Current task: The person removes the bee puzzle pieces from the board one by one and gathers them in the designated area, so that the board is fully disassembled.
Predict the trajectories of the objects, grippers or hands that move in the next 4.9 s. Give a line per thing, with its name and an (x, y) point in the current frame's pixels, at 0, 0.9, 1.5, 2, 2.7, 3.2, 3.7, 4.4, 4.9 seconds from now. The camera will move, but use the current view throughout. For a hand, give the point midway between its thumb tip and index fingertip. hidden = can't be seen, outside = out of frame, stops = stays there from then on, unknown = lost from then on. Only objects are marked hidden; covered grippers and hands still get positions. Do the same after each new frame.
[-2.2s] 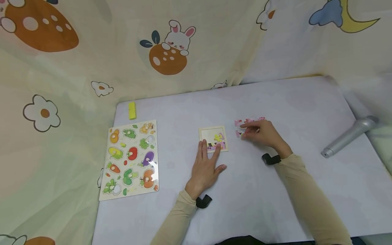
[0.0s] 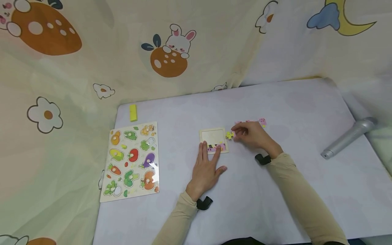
yellow bee-face puzzle piece: (230, 135) (267, 133) stops
right hand: (236, 135) (274, 132) (271, 134) (271, 133) (239, 136) (213, 143) (208, 147) stops

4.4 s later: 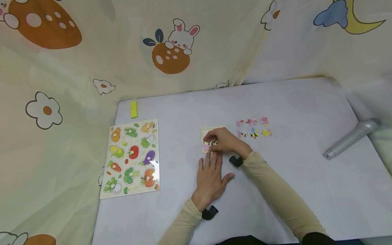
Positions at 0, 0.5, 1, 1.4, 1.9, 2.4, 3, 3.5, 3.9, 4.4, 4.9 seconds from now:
pink corner puzzle piece with bee stripes: (206, 146) (207, 147) (207, 144) (217, 138) (237, 129) (243, 138) (245, 145) (245, 145) hidden hidden hidden
right hand: (209, 146) (208, 146) (208, 145) (220, 138) (240, 129) (249, 140) (249, 147) (248, 148) (239, 142) (218, 144) (218, 147)

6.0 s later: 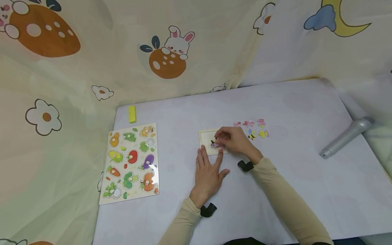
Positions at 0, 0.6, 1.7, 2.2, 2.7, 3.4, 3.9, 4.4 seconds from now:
pink edge puzzle piece with dark markings: (215, 143) (234, 137) (255, 145) stops
right hand: (218, 140) (238, 136) (260, 146) (259, 146) (236, 144) (224, 148) stops

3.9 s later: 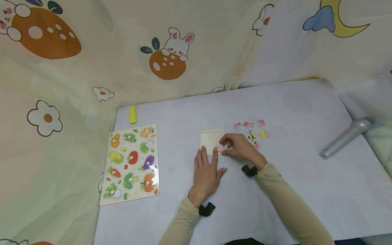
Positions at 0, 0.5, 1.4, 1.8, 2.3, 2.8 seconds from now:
pink corner puzzle piece with orange spot: (220, 148) (221, 148) (236, 140) (256, 137) (266, 141) (267, 144)
right hand: (223, 149) (222, 149) (239, 140) (256, 137) (269, 140) (271, 144)

